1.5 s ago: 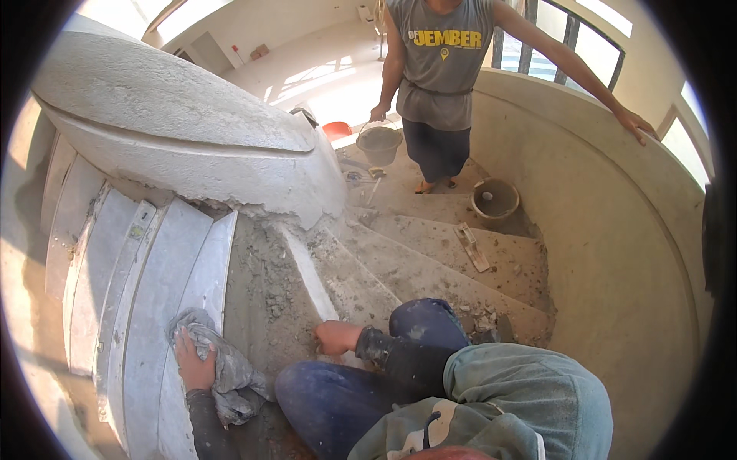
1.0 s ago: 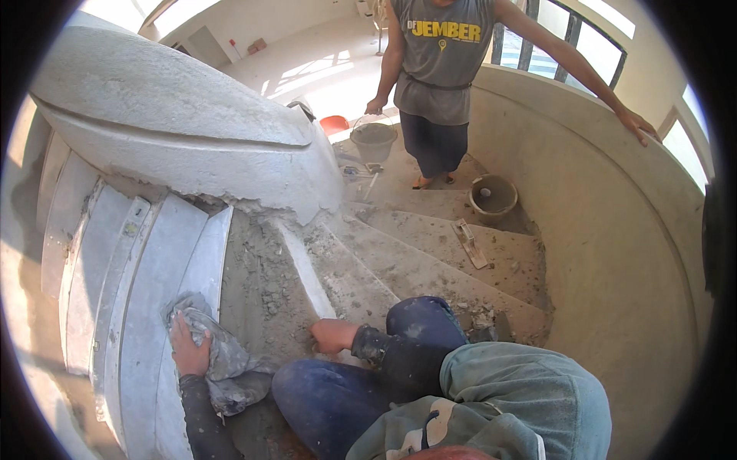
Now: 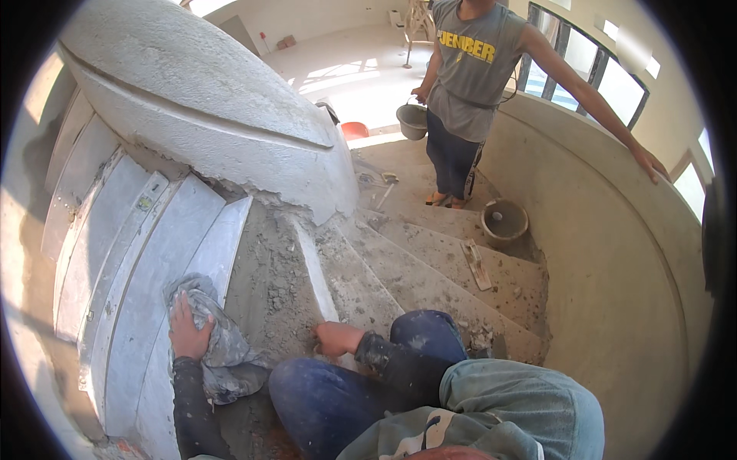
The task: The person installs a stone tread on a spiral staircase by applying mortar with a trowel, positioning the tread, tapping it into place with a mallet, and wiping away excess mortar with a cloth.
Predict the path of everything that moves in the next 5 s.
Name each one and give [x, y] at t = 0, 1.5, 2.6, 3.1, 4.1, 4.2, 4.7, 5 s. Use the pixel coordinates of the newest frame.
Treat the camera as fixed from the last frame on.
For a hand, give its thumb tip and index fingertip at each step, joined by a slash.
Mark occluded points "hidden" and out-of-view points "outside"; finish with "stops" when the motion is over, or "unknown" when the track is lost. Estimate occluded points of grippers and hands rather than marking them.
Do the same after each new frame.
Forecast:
grey mortar-stained cloth: [223, 345] [252, 269] [218, 349] [207, 375] [165, 415] [166, 413] [193, 356] [225, 295]
left hand: [210, 320]/[182, 292] [243, 232]/[228, 212] [161, 365]/[157, 372] [189, 357]/[167, 335] [147, 441]/[141, 437] [149, 441]/[141, 437] [164, 363]/[150, 353] [194, 296]/[179, 287]
right hand: [317, 352]/[318, 340] [328, 340]/[324, 332] [357, 339]/[359, 329] [361, 328]/[358, 323] [362, 339]/[364, 331] [361, 341]/[363, 332] [353, 340]/[353, 331] [356, 335]/[356, 326]

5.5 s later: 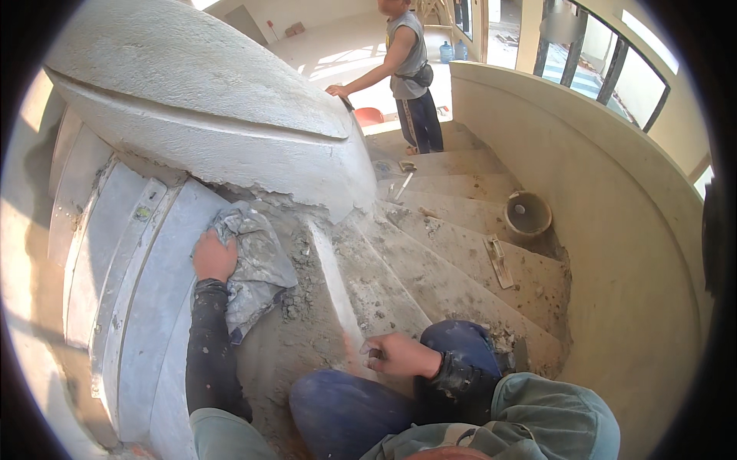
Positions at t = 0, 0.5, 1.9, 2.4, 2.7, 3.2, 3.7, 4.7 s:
grey mortar-stained cloth: [253, 262] [250, 279] [240, 458] outside outside outside outside [561, 330]
left hand: [232, 241]/[216, 235] [222, 275]/[208, 259] [204, 445]/[187, 445] outside outside outside [128, 435]/[104, 420] [225, 418]/[200, 395]
right hand: [370, 363]/[369, 354] [364, 356]/[363, 345] [386, 327]/[391, 323] [387, 329]/[393, 325] [384, 329]/[387, 328] [387, 330]/[388, 324] [275, 433]/[263, 388] [567, 335]/[580, 320]

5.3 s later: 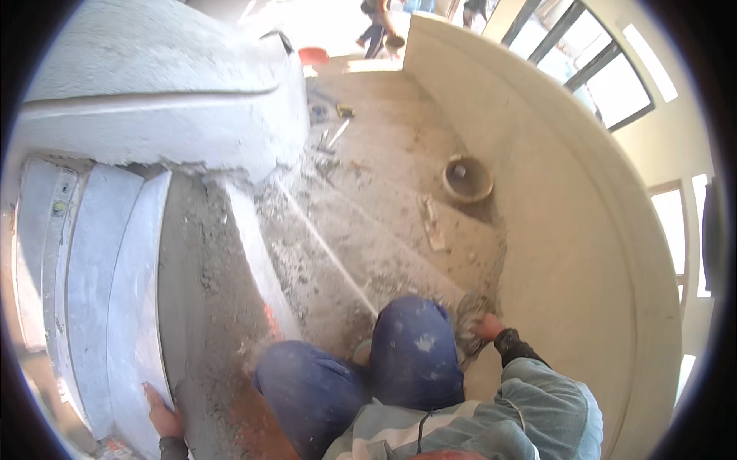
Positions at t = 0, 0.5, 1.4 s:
left hand: [174, 405]/[145, 384] [203, 399]/[159, 378] outside
right hand: [469, 329]/[468, 322] [540, 328]/[540, 319] [572, 448]/[558, 447]

